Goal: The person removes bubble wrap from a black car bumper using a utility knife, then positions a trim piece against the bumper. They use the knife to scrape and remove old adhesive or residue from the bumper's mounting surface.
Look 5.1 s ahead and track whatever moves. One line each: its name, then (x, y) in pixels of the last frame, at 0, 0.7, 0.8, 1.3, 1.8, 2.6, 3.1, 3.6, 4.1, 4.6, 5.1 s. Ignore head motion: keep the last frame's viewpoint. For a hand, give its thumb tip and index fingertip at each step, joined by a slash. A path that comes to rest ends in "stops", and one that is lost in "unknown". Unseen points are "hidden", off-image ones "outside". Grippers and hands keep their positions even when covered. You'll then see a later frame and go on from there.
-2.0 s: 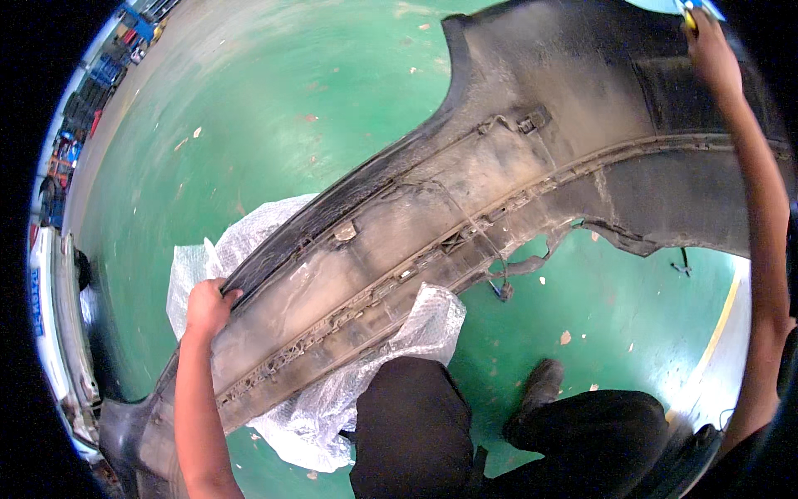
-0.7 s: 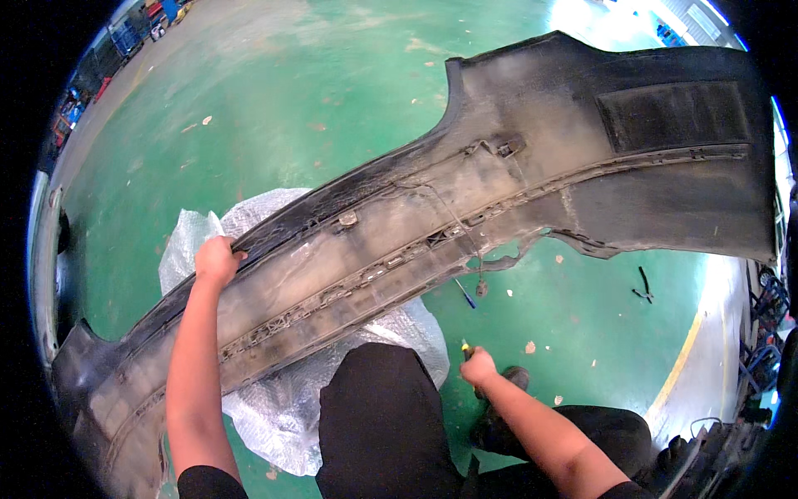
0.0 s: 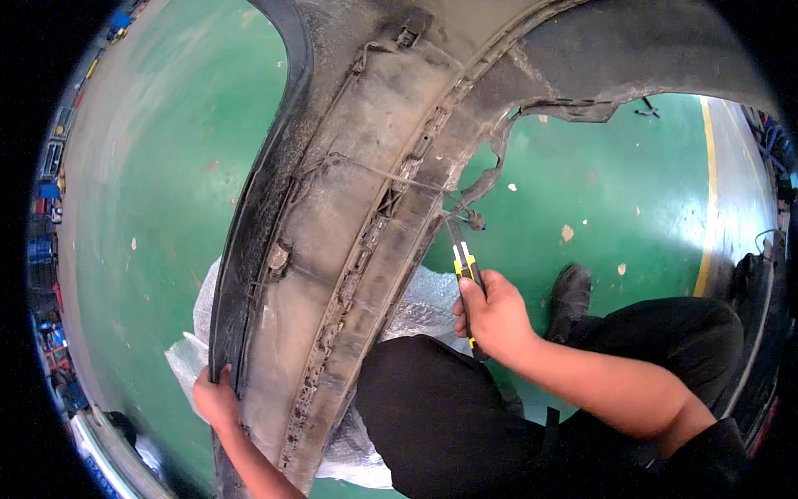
yellow and black utility knife: (469, 287) (453, 278) (451, 278) (451, 274) (461, 279) (455, 275) (463, 263) (468, 276) (462, 271) (458, 260) (459, 276)
left hand: (226, 368)/(219, 368) (223, 370)/(216, 373) (224, 369)/(217, 368) (228, 328)/(219, 316) (231, 320)/(225, 311) (233, 319)/(226, 308) (235, 317)/(226, 306) (236, 319)/(230, 305) (232, 325)/(227, 308) (236, 321)/(229, 305) (235, 328)/(228, 309)
right hand: (464, 282)/(467, 288) (443, 266)/(455, 263) (440, 266)/(452, 264) (439, 261)/(448, 261) (446, 258)/(452, 259) (439, 253)/(449, 256) (444, 236)/(452, 241) (450, 259)/(460, 264) (445, 262)/(450, 269) (447, 241)/(451, 249) (447, 258)/(456, 258)

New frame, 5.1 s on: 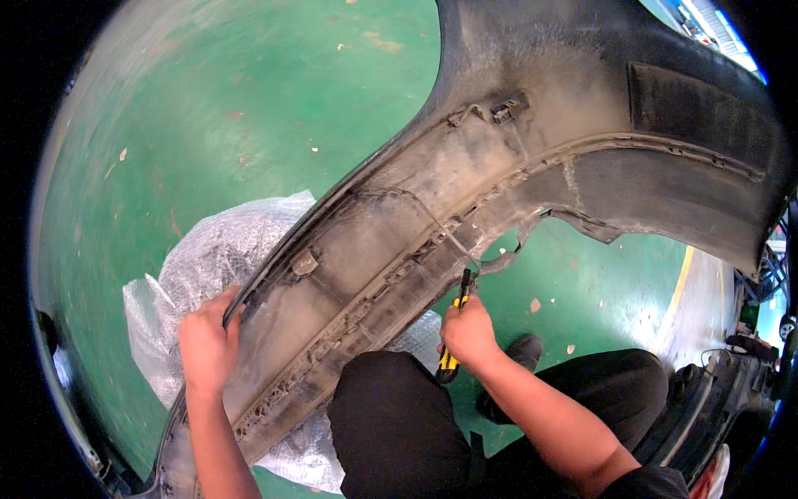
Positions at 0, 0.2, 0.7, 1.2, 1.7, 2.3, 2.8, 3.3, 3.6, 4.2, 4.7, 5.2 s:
black car bumper: (408, 235) (408, 234) (408, 236) (403, 234) (405, 231) (383, 223) (370, 237) (393, 234) (411, 220) (409, 227) (394, 233) (403, 230)
yellow and black utility knife: (454, 327) (451, 328) (451, 323) (452, 323) (502, 348) (524, 314) (575, 309) stops
gray wire with connector: (444, 230) (444, 230) (444, 230) (444, 230) (444, 230) (444, 230) (445, 251) (500, 281) (276, 230) (302, 180) (285, 194) (264, 189)
left hand: (234, 314)/(232, 291) (234, 317)/(233, 293) (233, 316)/(233, 290) (234, 308)/(229, 292) (237, 307)/(231, 290) (224, 318)/(219, 306) (224, 311)/(217, 313) (233, 314)/(224, 313) (249, 301)/(239, 289) (283, 259)/(267, 184) (287, 242)/(287, 208) (279, 228)/(272, 216)
right hand: (448, 309)/(455, 310) (446, 312)/(453, 312) (442, 311)/(453, 311) (445, 304)/(450, 305) (472, 325)/(473, 325) (513, 318)/(514, 312) (489, 288)/(493, 270) (522, 336)/(516, 301) (255, 340)/(244, 304) (274, 250)/(260, 214) (494, 301)/(496, 296) (495, 261)/(486, 255)

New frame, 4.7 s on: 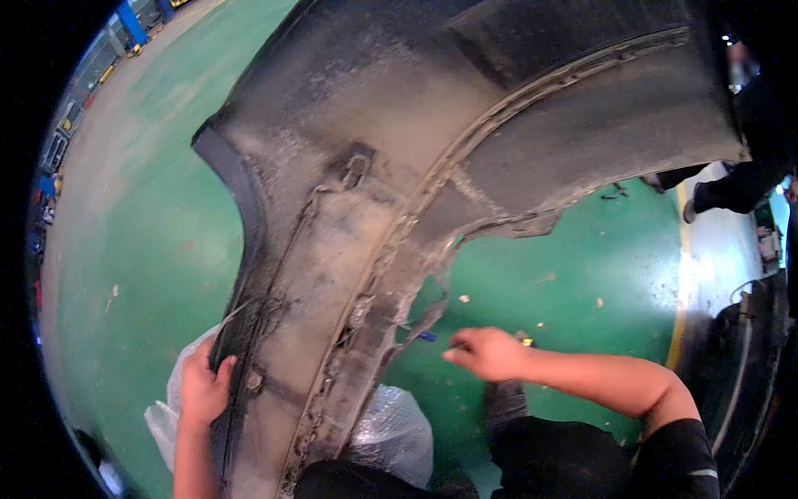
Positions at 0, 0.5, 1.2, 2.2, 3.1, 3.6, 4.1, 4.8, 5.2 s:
black car bumper: (322, 327) (324, 323) (322, 327) (321, 314) (335, 290) (339, 292) (313, 308) (320, 327) (317, 325)
yellow and black utility knife: (524, 341) (524, 341) (524, 341) (524, 341) (524, 341) (524, 341) (524, 341) (497, 348) (504, 348)
broken gray plastic strip: (428, 318) (427, 324) (431, 320) (429, 311) (424, 302) (423, 305) (436, 299) (429, 315) (429, 315)
gray wire with connector: (226, 321) (212, 319) (213, 323) (232, 303) (253, 286) (256, 285) (245, 293) (225, 308) (244, 295)
left hand: (231, 363)/(222, 336) (225, 352)/(219, 343) (222, 357)/(216, 342) (215, 337)/(215, 345) (234, 322)/(228, 328) (236, 322)/(232, 329) (221, 319)/(219, 325) (235, 340)/(220, 305) (256, 312)/(248, 269)
right hand: (448, 357)/(456, 347) (434, 317)/(427, 312) (440, 330)/(434, 323) (473, 314)/(454, 278) (465, 297)/(445, 265) (465, 293)/(440, 255) (482, 298)/(465, 256) (514, 354)/(513, 336) (518, 360)/(518, 345)

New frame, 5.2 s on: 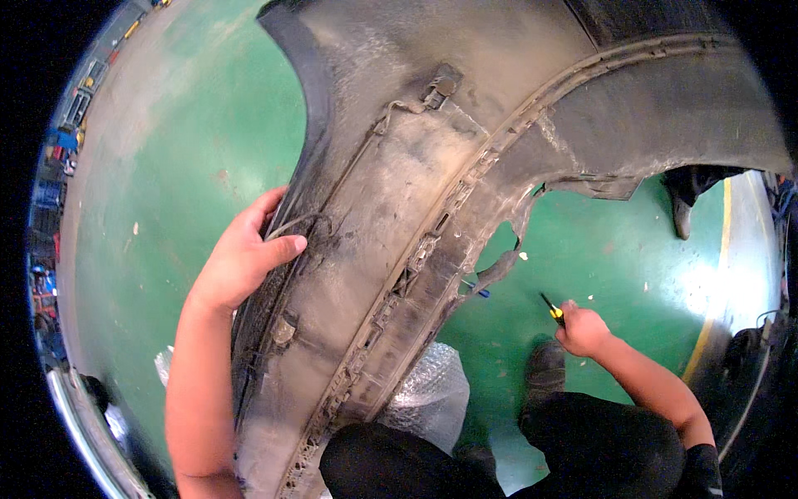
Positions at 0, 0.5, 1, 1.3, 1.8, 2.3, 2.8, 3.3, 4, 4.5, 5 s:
black car bumper: (377, 264) (363, 267) (357, 272) (357, 272) (363, 271) (358, 276) (358, 277) (359, 276) (357, 278) (361, 277) (379, 269)
yellow and black utility knife: (559, 316) (504, 358) (477, 352) (479, 347) (482, 340) (469, 344) (483, 340) (493, 328) (470, 343) (526, 360) (487, 368)
gray wire with connector: (287, 226) (319, 215) (314, 219) (318, 219) (322, 216) (317, 226) (314, 227) (314, 227) (321, 228) (315, 225) (301, 222)
left hand: (305, 243)/(297, 194) (305, 241)/(310, 189) (301, 245)/(309, 195) (303, 240)/(310, 196) (305, 239)/(313, 192) (298, 251)/(311, 202) (293, 251)/(307, 203) stops
right hand: (564, 331)/(566, 315) (496, 332)/(503, 339) (466, 324)/(474, 329) (468, 330)/(478, 330) (462, 339)/(475, 338) (459, 328)/(473, 328) (466, 323)/(479, 324) (472, 317)/(478, 320) (458, 328)/(474, 321) (513, 335)/(521, 345) (473, 337)/(482, 352)

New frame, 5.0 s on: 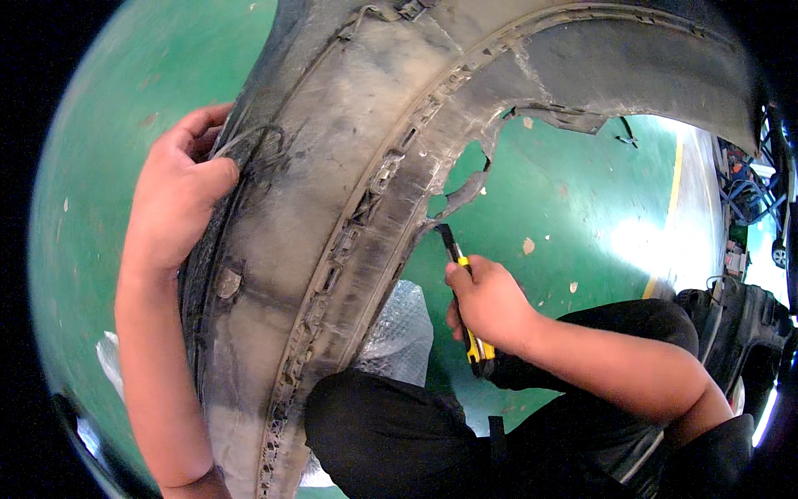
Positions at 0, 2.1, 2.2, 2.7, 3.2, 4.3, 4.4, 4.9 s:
black car bumper: (339, 190) (303, 207) (307, 205) (312, 206) (310, 204) (324, 197) stops
yellow and black utility knife: (469, 302) (484, 243) (482, 253) (440, 273) (459, 272) (456, 275) (476, 258) (436, 276)
gray wire with connector: (243, 136) (271, 142) (275, 141) (274, 148) (269, 144) (267, 144) (265, 141) (274, 147)
left hand: (229, 167)/(244, 113) (251, 163)/(256, 113) (250, 163)/(257, 113) (249, 170)/(256, 113) (246, 168)/(255, 117) (251, 166)/(258, 113) (243, 167)/(251, 115) (252, 170)/(260, 116)
right hand: (445, 269)/(455, 286) (439, 233)/(450, 249) (441, 238)/(450, 252) (421, 247)/(431, 254) (427, 250)/(440, 258) (426, 254)/(439, 260) (434, 251)/(446, 261) (421, 259)/(436, 258)

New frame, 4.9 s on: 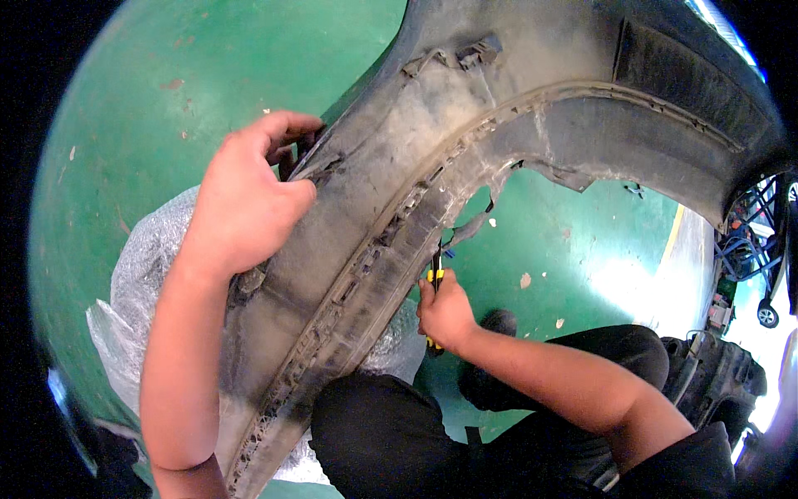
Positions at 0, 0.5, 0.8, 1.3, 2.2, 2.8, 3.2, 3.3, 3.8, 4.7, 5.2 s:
black car bumper: (364, 220) (359, 212) (363, 214) (360, 213) (369, 215) (366, 209) (358, 214) (350, 217) (330, 220) (349, 214) (347, 219)
yellow and black utility knife: (434, 299) (448, 304) (441, 304) (452, 305) (468, 282) (463, 294) (463, 294) (463, 294) (463, 294) (463, 294) (447, 278)
broken gray plastic strip: (468, 228) (468, 228) (468, 228) (468, 228) (468, 228) (502, 244) (528, 232) (513, 242) (551, 258) (494, 250) (494, 250)
gray wire with connector: (322, 163) (305, 154) (307, 159) (298, 154) (283, 154) (274, 155) (264, 151) (255, 154) (229, 166) (249, 155) (253, 154)
left hand: (300, 181)/(311, 131) (286, 173)/(300, 126) (288, 175)/(305, 125) (281, 173)/(297, 126) (267, 176)/(282, 127) (259, 176)/(274, 133) (251, 177)/(266, 136) (241, 181)/(253, 142) (220, 188)/(227, 142) (245, 177)/(254, 133) (239, 184)/(249, 134)
right hand: (421, 282)/(434, 283) (428, 290)/(443, 289) (422, 290)/(439, 286) (426, 296)/(436, 293) (452, 280)/(467, 278) (497, 236)/(492, 252) (539, 232)/(537, 247) (522, 247)/(520, 261) (554, 271)/(540, 268) (527, 291)/(540, 277) (435, 308)/(452, 293)

